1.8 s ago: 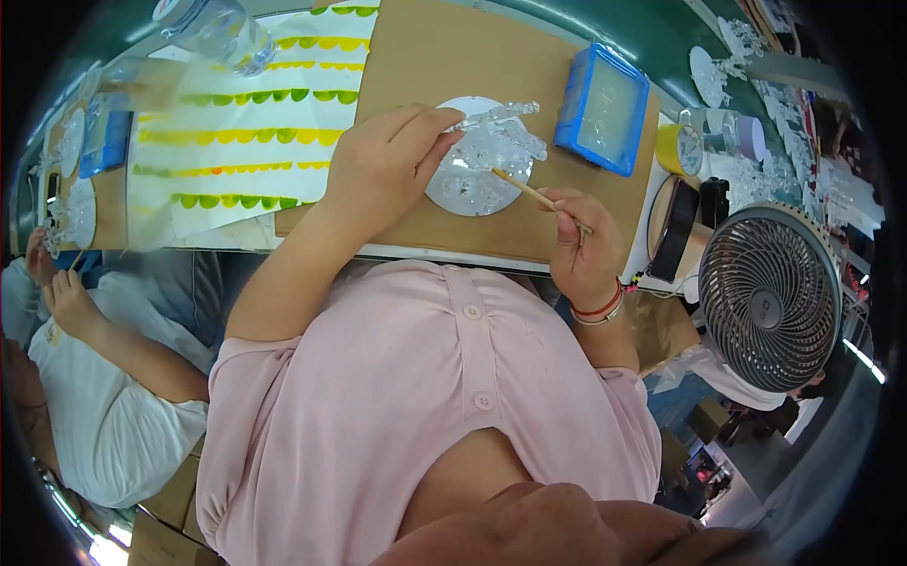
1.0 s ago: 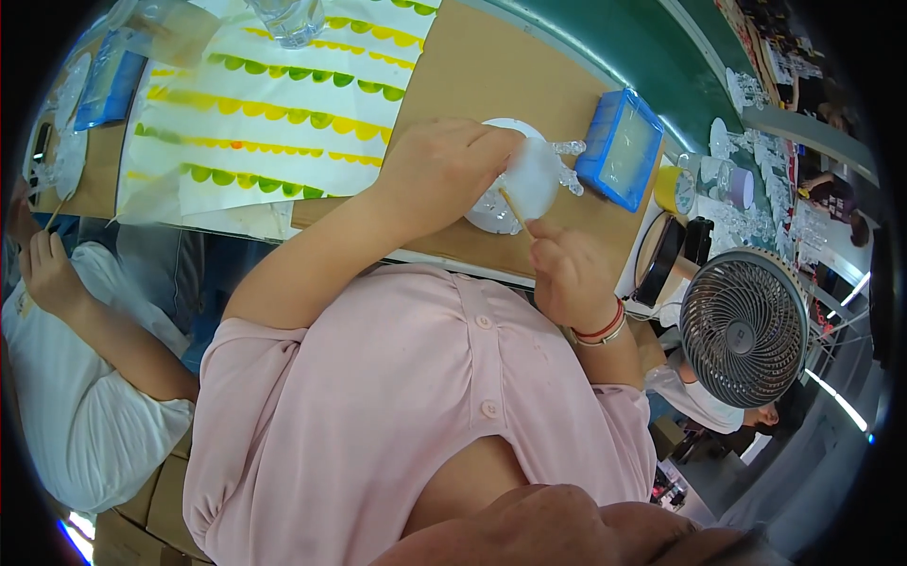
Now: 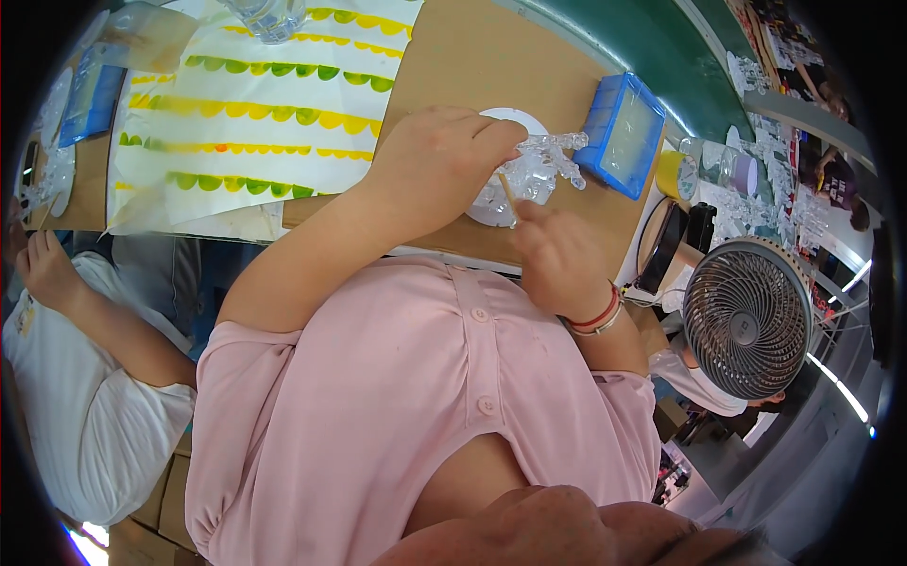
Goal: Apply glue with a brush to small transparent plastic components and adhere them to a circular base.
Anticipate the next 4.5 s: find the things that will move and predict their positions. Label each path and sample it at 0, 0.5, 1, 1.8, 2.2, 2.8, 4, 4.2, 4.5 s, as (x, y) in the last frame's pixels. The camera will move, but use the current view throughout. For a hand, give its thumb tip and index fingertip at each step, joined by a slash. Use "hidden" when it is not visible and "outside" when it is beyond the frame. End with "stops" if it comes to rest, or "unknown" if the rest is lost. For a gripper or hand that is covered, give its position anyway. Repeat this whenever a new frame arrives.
clear plastic ornament on white round base: (513, 168) (502, 168) (487, 165) (486, 168) (490, 170) (497, 172) (505, 166) stops
light wooden glue brush: (512, 201) (545, 167) (529, 187) (573, 179) (579, 194) (554, 241) (623, 217) (588, 185) (592, 174)
left hand: (506, 156)/(513, 140) (491, 152)/(498, 139) (466, 146)/(476, 131) (465, 143)/(473, 129) (462, 143)/(471, 128) (458, 136)/(472, 124) unknown
right hand: (522, 235)/(521, 225) (555, 174)/(565, 173) (541, 218)/(551, 214) (597, 175)/(597, 178) (596, 201)/(595, 200) (564, 254)/(571, 253) (646, 238)/(646, 229) (604, 191)/(602, 187) (608, 177)/(604, 174)

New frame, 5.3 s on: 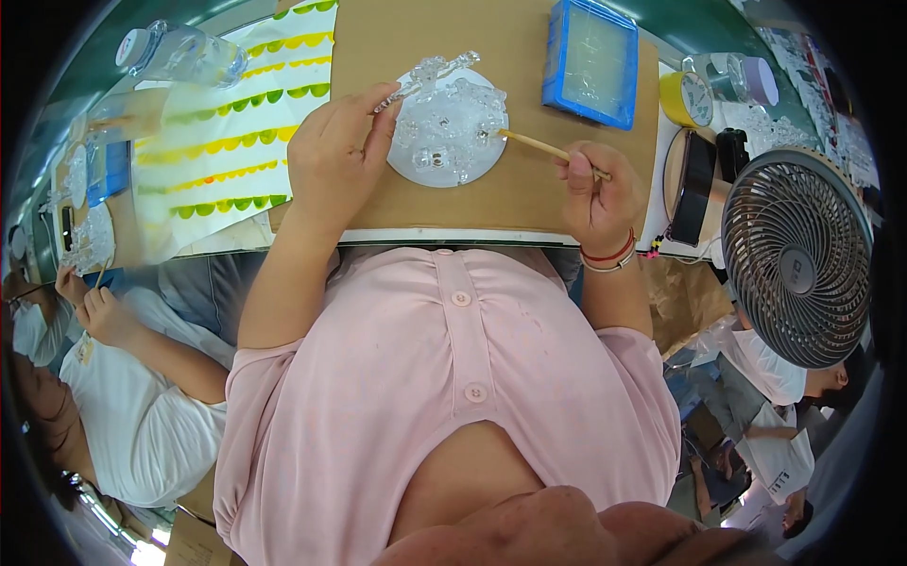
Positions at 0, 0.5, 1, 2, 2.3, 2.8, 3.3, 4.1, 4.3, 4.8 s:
light wooden glue brush: (551, 150) (523, 189) (539, 172) (537, 169) (543, 159) (507, 189) (528, 180) (642, 163) (662, 131) (643, 126)
left hand: (394, 107)/(392, 91) (389, 107)/(386, 88) (405, 101)/(395, 65) (418, 173)/(429, 80) (439, 174)/(428, 83) (453, 174)/(426, 84) (464, 167)/(421, 77) (407, 134)/(413, 86) (407, 139)/(406, 105) (377, 133)/(402, 108)
right hand: (574, 152)/(577, 152) (539, 196)/(545, 196) (554, 181)/(563, 183) (560, 174)/(561, 176) (566, 166)/(569, 166) (526, 201)/(533, 202) (554, 190)/(557, 189) (696, 188)/(686, 181) (700, 149)/(697, 143) (664, 136)/(669, 132)

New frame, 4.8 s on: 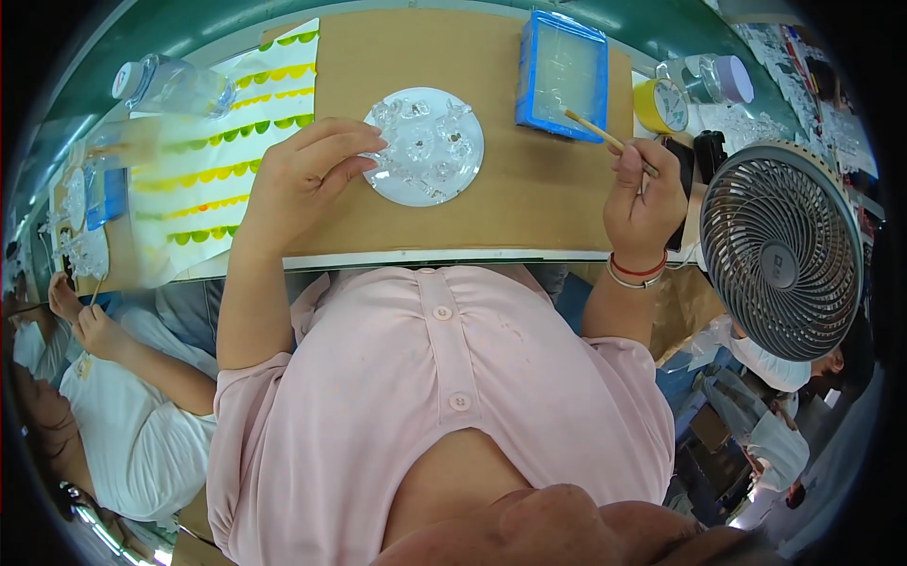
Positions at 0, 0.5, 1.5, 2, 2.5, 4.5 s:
light wooden glue brush: (611, 140) (534, 159) (525, 180) (517, 200) (520, 206) (518, 141)
left hand: (356, 164)/(377, 140) (359, 163)/(375, 147) (366, 158)/(375, 143) (395, 174)/(394, 158) (405, 185)/(404, 153) (414, 170)/(407, 155)
right hand: (631, 148)/(638, 144) (558, 170)/(556, 161) (550, 187)/(546, 184) (545, 209)/(539, 203) (550, 216)/(542, 211) (541, 144)/(537, 140)

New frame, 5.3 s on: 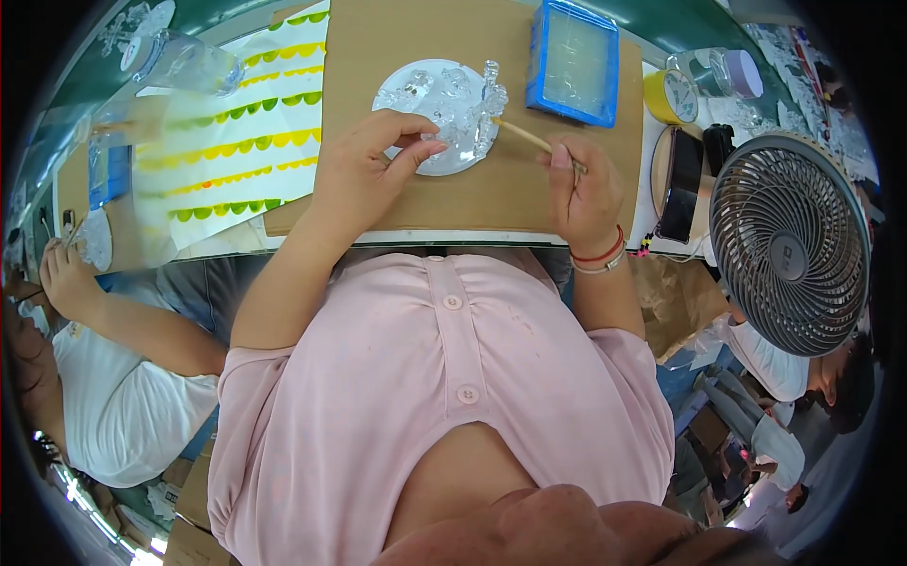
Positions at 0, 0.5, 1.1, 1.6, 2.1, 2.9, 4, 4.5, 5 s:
clear plastic ornament on white round base: (435, 116) (440, 118) (442, 119) (440, 118) outside (703, 20) stops
light wooden glue brush: (536, 141) (517, 167) (505, 194) (555, 135) (598, 186) (529, 148) hidden (527, 127) (514, 111)
left hand: (440, 146)/(429, 130) (450, 148)/(440, 134) (456, 153)/(448, 137) (453, 149)/(443, 137) outside (432, 208)/(428, 202) (440, 196)/(437, 185) (427, 195)/(427, 186) (423, 186)/(425, 183)
right hand: (560, 149)/(558, 144) (533, 174)/(532, 171) (534, 201)/(532, 198) (580, 153)/(576, 143) (630, 261)/(639, 235) (519, 211)/(526, 191) unknown

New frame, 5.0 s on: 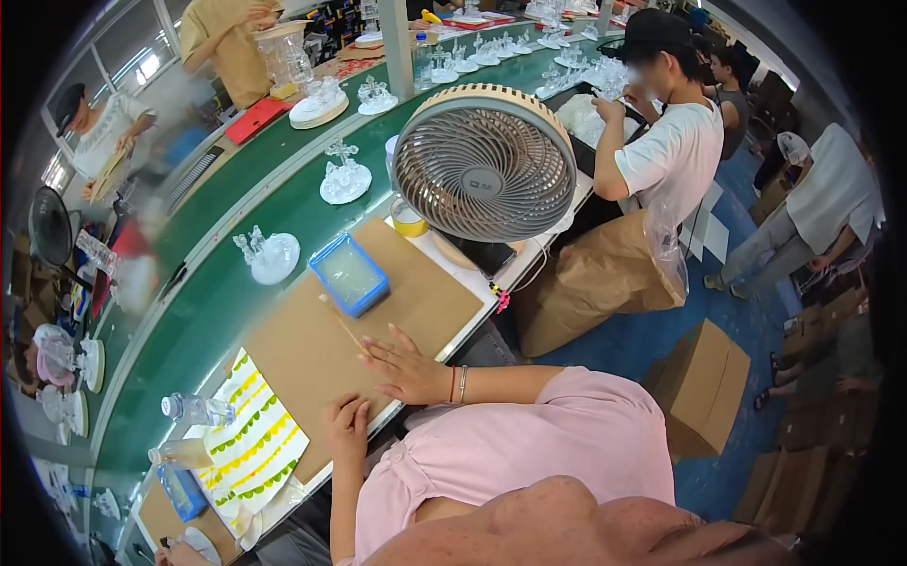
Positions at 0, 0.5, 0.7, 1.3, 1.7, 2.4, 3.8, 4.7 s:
light wooden glue brush: (349, 330) (358, 325) (357, 327) (367, 325) (316, 367) (262, 418) (286, 455) (298, 446)
white cloth with yellow and green scallops: (255, 436) (255, 436) (255, 436) (255, 436) (255, 436) (246, 443) (265, 420) (270, 419)
left hand: (360, 405)/(360, 403) (365, 403)/(362, 401) (365, 404)/(363, 401) (376, 406)/(369, 400) (269, 497)/(246, 508) (261, 491)/(256, 486) (259, 458)/(258, 446) (258, 453)/(258, 441)
right hand: (378, 387)/(361, 356) (387, 385)/(366, 353) (386, 384)/(365, 352) (401, 377)/(381, 350) (358, 373)/(334, 365) (285, 420)/(287, 428) (295, 451)/(307, 461) (306, 446)/(320, 452)

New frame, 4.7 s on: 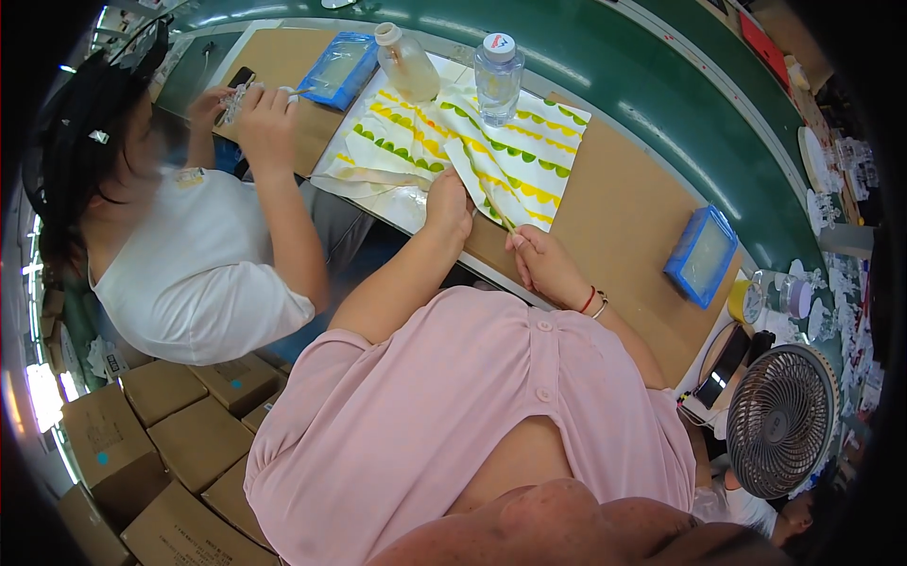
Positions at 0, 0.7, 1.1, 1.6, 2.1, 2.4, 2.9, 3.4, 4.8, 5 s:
light wooden glue brush: (507, 224) (511, 223) (545, 215) (517, 212) (512, 222) (523, 235) (559, 225) (565, 241) (581, 163) (531, 72)
white cloth with yellow and green scallops: (513, 163) (512, 165) (509, 164) (493, 160) (499, 159) (502, 159) (487, 157) stops
brown wooden stick brush: hidden hidden hidden hidden hidden hidden hidden hidden (372, 12) (345, 8)
left hand: (464, 159)/(477, 152) (467, 163)/(479, 153) (457, 163)/(470, 152) (471, 192)/(484, 177) (479, 182)/(484, 169) (483, 183)/(486, 170) (481, 194)/(489, 186) (381, 42)/(378, 33) outside outside
right hand: (514, 236)/(509, 254) (522, 239)/(517, 256) (557, 259)/(548, 270) (536, 249)/(535, 251) (526, 252)/(531, 250) (534, 259)/(539, 254) (567, 266)/(569, 264) (576, 270)/(572, 263) (603, 213)/(605, 201) (589, 113)/(594, 108)

